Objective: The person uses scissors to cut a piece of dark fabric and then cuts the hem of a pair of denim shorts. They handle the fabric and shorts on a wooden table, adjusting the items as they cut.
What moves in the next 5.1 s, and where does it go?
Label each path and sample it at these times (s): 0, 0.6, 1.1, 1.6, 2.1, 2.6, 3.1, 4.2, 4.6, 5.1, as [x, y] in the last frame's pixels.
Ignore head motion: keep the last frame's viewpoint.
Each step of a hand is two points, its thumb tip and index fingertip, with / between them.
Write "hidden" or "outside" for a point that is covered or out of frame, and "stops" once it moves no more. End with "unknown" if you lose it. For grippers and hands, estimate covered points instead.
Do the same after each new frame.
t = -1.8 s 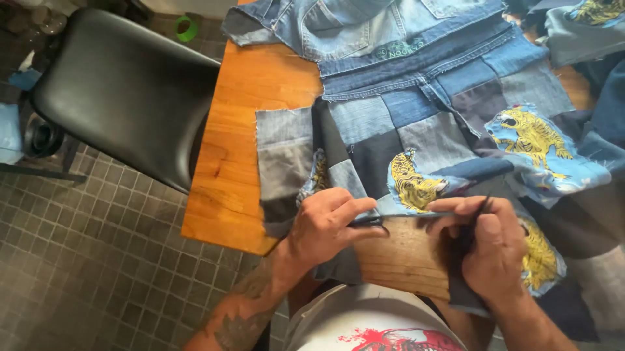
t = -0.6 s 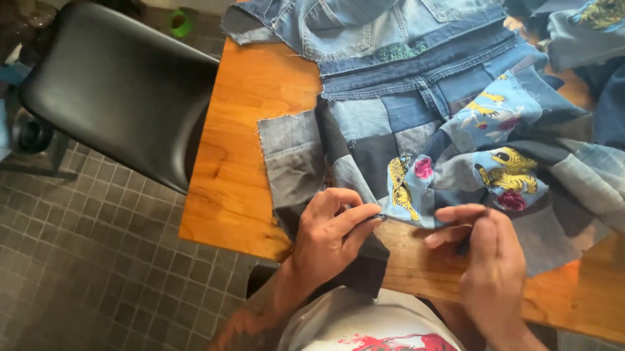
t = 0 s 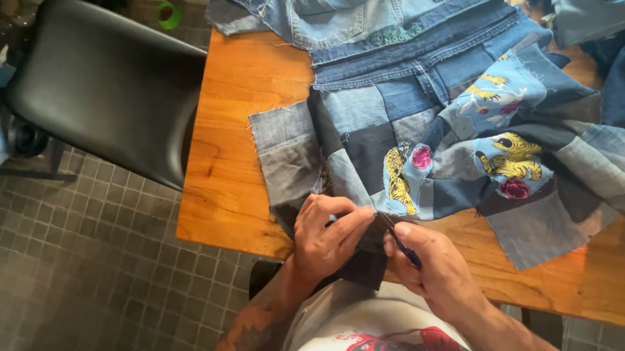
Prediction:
small dark blue-handled scissors: [400, 240] [399, 244] [397, 243] [395, 238] [396, 240] [430, 212] [405, 236] [386, 230] stops
left hand: [368, 215]/[371, 210] [362, 215]/[372, 212] [356, 217]/[373, 211] [350, 226]/[373, 214] [354, 216]/[371, 212] [353, 207]/[367, 208] [351, 212]/[370, 212] [348, 215]/[365, 216] stops
right hand: [401, 228]/[389, 252] [392, 227]/[392, 253] [391, 227]/[390, 254] [388, 226]/[392, 252] [392, 227]/[397, 255] [406, 210]/[411, 199] [404, 233]/[393, 250] [384, 212]/[380, 243] [382, 218]/[377, 242] [382, 217]/[377, 242]

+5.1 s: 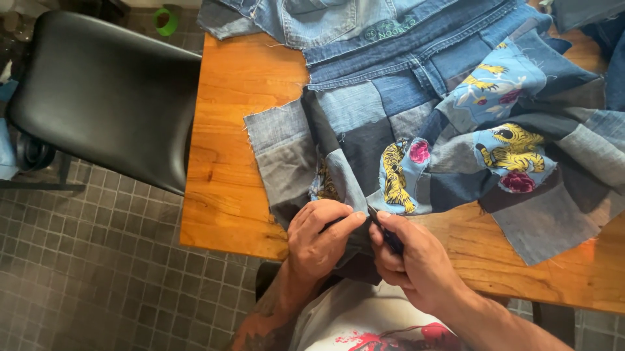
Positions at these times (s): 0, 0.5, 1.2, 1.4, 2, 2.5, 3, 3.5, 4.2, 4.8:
small dark blue-handled scissors: [385, 230] [384, 230] [410, 182] [419, 180] [470, 185] [463, 215] [420, 217] [390, 246] [376, 238] [379, 234]
left hand: [347, 217]/[362, 215] [346, 220]/[364, 217] [354, 214]/[362, 214] [354, 212]/[361, 212] [293, 184]/[300, 188] [366, 204]/[351, 202] [347, 203]/[347, 203] [346, 208]/[347, 206] stops
right hand: [381, 216]/[377, 241] [381, 214]/[377, 240] [394, 181]/[402, 210] [400, 180]/[407, 177] [458, 184]/[473, 180] [439, 214]/[450, 196] [402, 216]/[405, 203] [388, 223]/[374, 251] [374, 221]/[364, 248] [379, 216]/[367, 244]

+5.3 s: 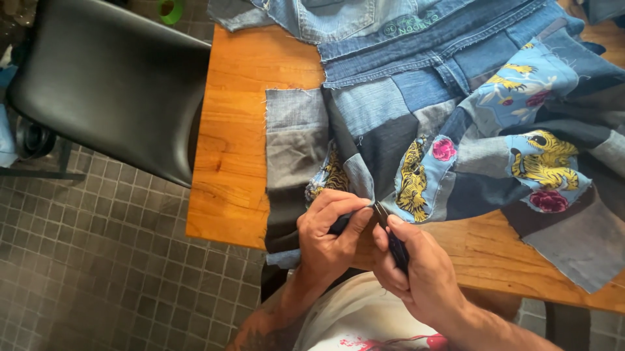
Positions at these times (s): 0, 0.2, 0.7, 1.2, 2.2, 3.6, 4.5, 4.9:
small dark blue-handled scissors: [393, 238] [391, 235] [406, 212] [431, 190] [397, 228] [397, 226] stops
left hand: [367, 210]/[367, 205] [369, 210]/[369, 205] [368, 210]/[368, 205] [379, 212]/[376, 210] [372, 220]/[372, 218] stops
right hand: [391, 220]/[379, 247] [393, 217]/[379, 245] [401, 221]/[396, 222] [422, 195]/[427, 192] [395, 210]/[390, 241] [394, 206]/[386, 237] [393, 207]/[387, 238] [392, 202]/[384, 233]

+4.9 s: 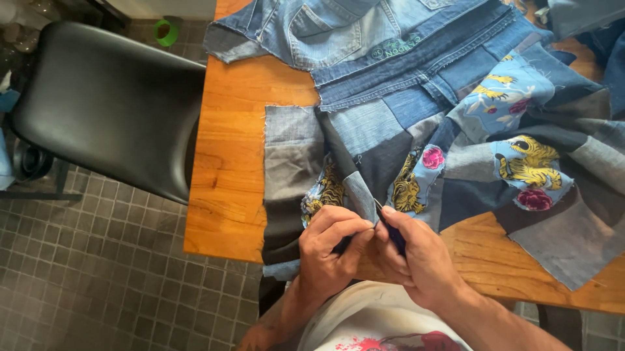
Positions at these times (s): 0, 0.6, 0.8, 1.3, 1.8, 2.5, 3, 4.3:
small dark blue-handled scissors: [391, 229] [409, 192] [442, 171] [444, 204] [388, 225] [385, 222] [385, 223] [385, 216]
left hand: [369, 229]/[369, 227] [353, 220]/[353, 220] [345, 208]/[347, 211] [357, 205]/[366, 195] [370, 215]/[363, 199] [365, 216]/[366, 201] [370, 218]/[364, 204] [361, 214]/[364, 204]
right hand: [387, 209]/[380, 241] [408, 180]/[406, 208] [420, 170]/[446, 169] [424, 204]/[444, 196] [384, 206]/[375, 232] [379, 204]/[372, 230] [380, 205]/[374, 231] [381, 200]/[375, 225]

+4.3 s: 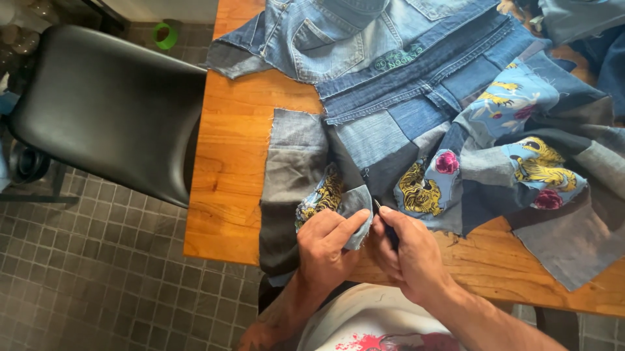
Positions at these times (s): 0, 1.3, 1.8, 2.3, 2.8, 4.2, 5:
small dark blue-handled scissors: [387, 226] [385, 226] [387, 223] [386, 222] [384, 222] [382, 216] [380, 209]
right hand: [383, 209]/[377, 235] [380, 207]/[373, 237] [382, 206]/[376, 232] [381, 204]/[375, 229] [380, 206]/[373, 231] [375, 197]/[380, 236] [377, 192]/[373, 218]

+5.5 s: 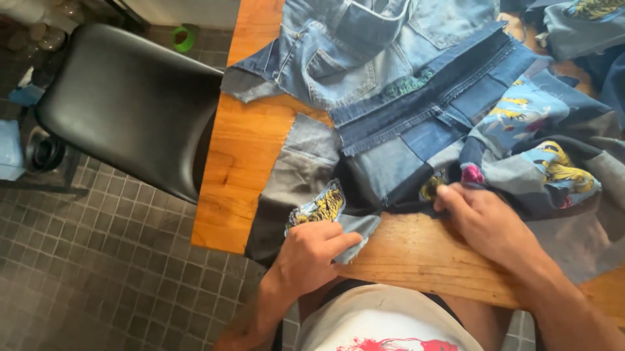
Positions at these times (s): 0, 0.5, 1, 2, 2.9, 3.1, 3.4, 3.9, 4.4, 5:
small dark blue-handled scissors: [405, 222] [427, 233] [394, 233] [387, 228] [386, 226] [385, 226] [383, 224] [383, 221] stops
left hand: [369, 268]/[357, 241] [387, 225]/[373, 214] [374, 222]/[372, 219] [376, 222]/[375, 221] [376, 224]/[375, 223] [374, 221]/[372, 222] [373, 221]/[372, 222] [373, 220]/[372, 221] stops
right hand: [444, 191]/[439, 215] [425, 249]/[425, 219] [393, 246]/[400, 229] [383, 233]/[392, 223] [382, 234]/[391, 224] [380, 237]/[391, 224] [380, 233]/[390, 220] stops

